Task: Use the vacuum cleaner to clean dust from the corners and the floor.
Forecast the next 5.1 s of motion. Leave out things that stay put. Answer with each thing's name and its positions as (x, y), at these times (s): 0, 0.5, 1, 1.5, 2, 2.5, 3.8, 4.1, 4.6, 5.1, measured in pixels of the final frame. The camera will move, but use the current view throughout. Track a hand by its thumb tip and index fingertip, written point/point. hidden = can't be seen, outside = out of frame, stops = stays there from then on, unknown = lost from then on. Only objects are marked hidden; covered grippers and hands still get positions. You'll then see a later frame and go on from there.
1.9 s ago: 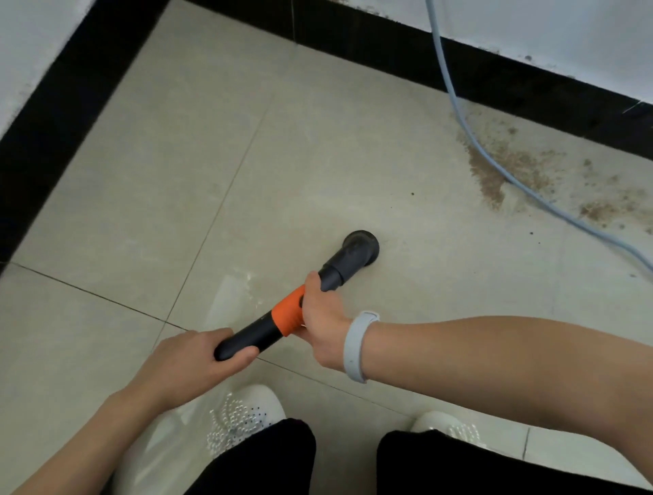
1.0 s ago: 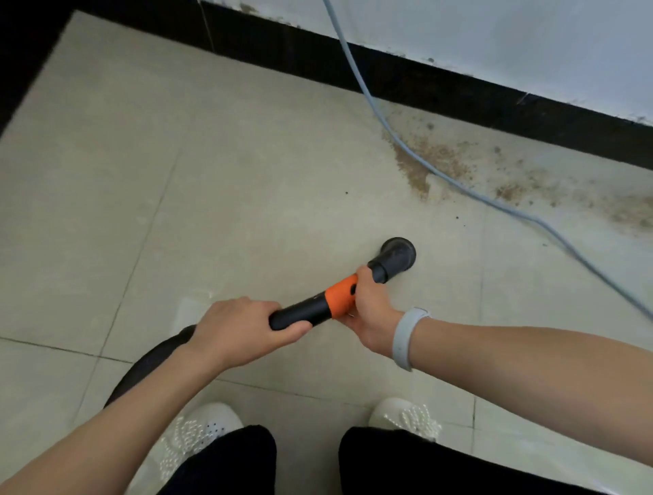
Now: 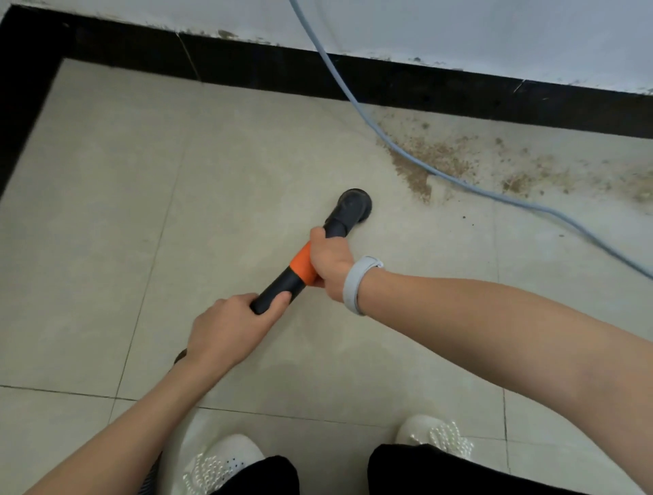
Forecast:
black and orange vacuum hose wand: (303, 266) (248, 303) (228, 325) (296, 299) (213, 363) (200, 358) (226, 368) (232, 344) (270, 314) (306, 312)
left hand: (283, 288)/(257, 323) (224, 330)/(204, 363) (203, 356)/(183, 393) (273, 327)/(237, 354) (180, 415)/(164, 428) (170, 404)/(151, 426) (197, 402)/(174, 441) (203, 377)/(180, 415) (252, 336)/(228, 377) (288, 335)/(267, 369)
right hand: (314, 230)/(308, 251) (260, 258)/(259, 278) (236, 281)/(240, 298) (306, 262)/(302, 278) (223, 317)/(227, 333) (210, 309)/(214, 333) (240, 322)/(236, 351) (241, 302)/(239, 321) (284, 274)/(281, 291) (313, 274)/(314, 289)

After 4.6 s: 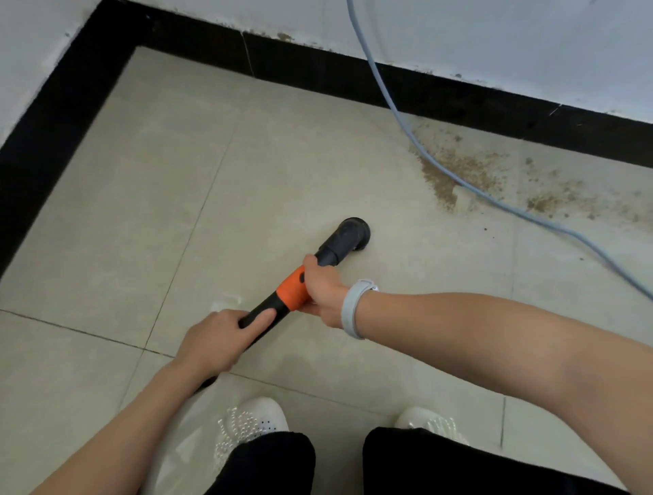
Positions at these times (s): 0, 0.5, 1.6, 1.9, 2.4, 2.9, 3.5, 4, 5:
black and orange vacuum hose wand: (293, 291) (325, 294) (422, 235) (403, 254) (439, 315) (467, 263) (551, 276) (459, 257) (382, 214)
left hand: (275, 307)/(249, 341) (308, 311)/(284, 341) (409, 241)/(377, 255) (387, 268)/(357, 284) (421, 317)/(383, 318) (450, 270)/(414, 278) (534, 278)/(494, 273) (442, 266)/(407, 274) (365, 230)/(336, 246)
right hand: (309, 257)/(305, 273) (336, 262)/(334, 275) (443, 215)/(431, 229) (422, 228)/(410, 246) (462, 293)/(443, 305) (486, 244)/(471, 256) (571, 259)/(549, 270) (471, 234)/(460, 248) (388, 183)/(381, 200)

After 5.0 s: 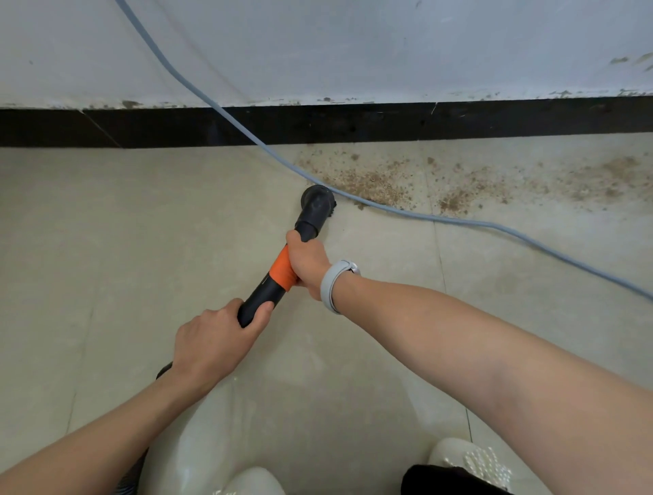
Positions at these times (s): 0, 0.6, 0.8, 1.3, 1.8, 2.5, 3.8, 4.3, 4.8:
black and orange vacuum hose wand: (284, 270) (317, 314) (330, 305) (284, 285) (269, 222) (274, 217) (402, 213) (346, 224) (264, 260)
left hand: (264, 299)/(240, 324) (298, 341)/(270, 365) (311, 334)/(283, 358) (267, 317)/(244, 346) (260, 249)/(248, 282) (271, 251)/(255, 273) (378, 266)/(357, 262) (345, 270)/(316, 277) (271, 294)/(255, 318)
right hand: (283, 234)/(283, 251) (326, 273)/(325, 292) (338, 271)/(338, 286) (293, 245)/(295, 258) (268, 185)/(273, 199) (271, 173)/(279, 192) (394, 191)/(398, 198) (336, 197)/(341, 206) (242, 230)/(253, 233)

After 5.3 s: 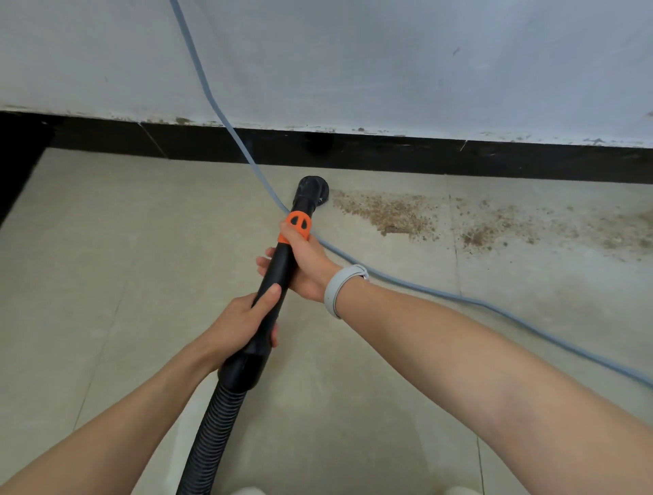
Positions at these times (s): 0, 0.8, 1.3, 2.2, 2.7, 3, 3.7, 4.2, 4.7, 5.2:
black and orange vacuum hose wand: (284, 260) (294, 282) (311, 245) (336, 246) (321, 288) (334, 293) (376, 295) (387, 284) (396, 254) (321, 269)
left hand: (282, 284)/(277, 318) (281, 308)/(274, 348) (303, 262)/(296, 305) (327, 265)/(310, 301) (305, 314)/(288, 351) (317, 317)/(302, 356) (359, 316)/(340, 351) (373, 302)/(351, 333) (382, 270)/(360, 302) (311, 290)/(303, 335)
right hand: (276, 227)/(280, 237) (289, 250)/(289, 263) (310, 213)/(310, 226) (338, 214)/(334, 230) (324, 257)/(321, 269) (337, 264)/(336, 273) (383, 261)/(378, 272) (396, 252)/(393, 265) (403, 222)/(398, 235) (324, 235)/(323, 244)

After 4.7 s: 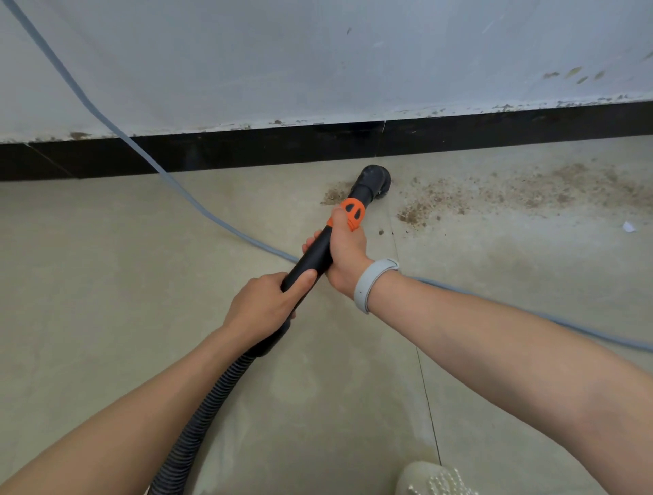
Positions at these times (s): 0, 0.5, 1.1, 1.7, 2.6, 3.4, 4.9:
black and orange vacuum hose wand: (323, 247) (250, 274) (278, 266) (304, 257) (303, 242) (319, 259) (344, 224)
left hand: (309, 266)/(294, 301) (239, 298)/(240, 346) (267, 287)/(266, 336) (290, 276)/(286, 320) (293, 261)/(290, 306) (304, 280)/(291, 318) (333, 242)/(317, 277)
right hand: (328, 212)/(324, 227) (248, 239)/(252, 247) (279, 227)/(285, 240) (306, 221)/(309, 232) (298, 207)/(300, 221) (316, 228)/(318, 240) (342, 197)/(343, 208)

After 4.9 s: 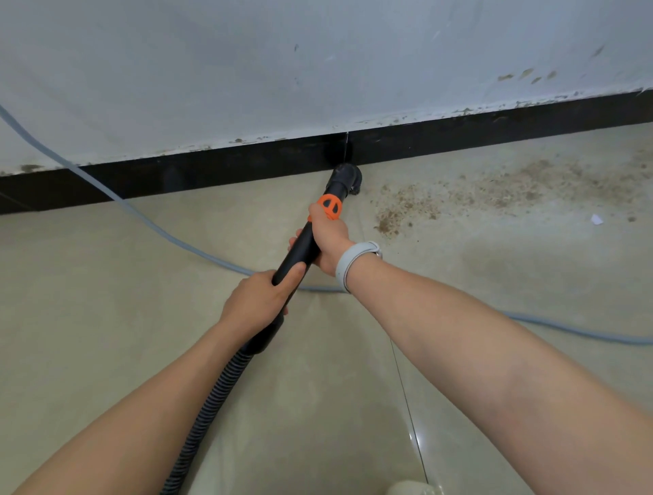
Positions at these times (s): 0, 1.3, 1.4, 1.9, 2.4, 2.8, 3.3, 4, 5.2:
black and orange vacuum hose wand: (310, 240) (354, 316) (367, 309) (425, 272) (368, 295) (320, 294) (358, 274) (413, 270) (352, 228)
left hand: (299, 260)/(287, 296) (339, 347)/(306, 369) (350, 342)/(317, 363) (411, 293)/(370, 306) (345, 322)/(315, 340) (301, 325)/(283, 355) (344, 302)/(322, 329) (401, 298)/(370, 318) (347, 251)/(325, 284)
right hand: (308, 212)/(309, 224) (354, 285)/(353, 297) (365, 281)/(364, 294) (428, 240)/(421, 255) (368, 270)/(368, 283) (315, 272)/(318, 282) (352, 254)/(355, 263) (410, 249)/(411, 258) (346, 204)/(347, 216)

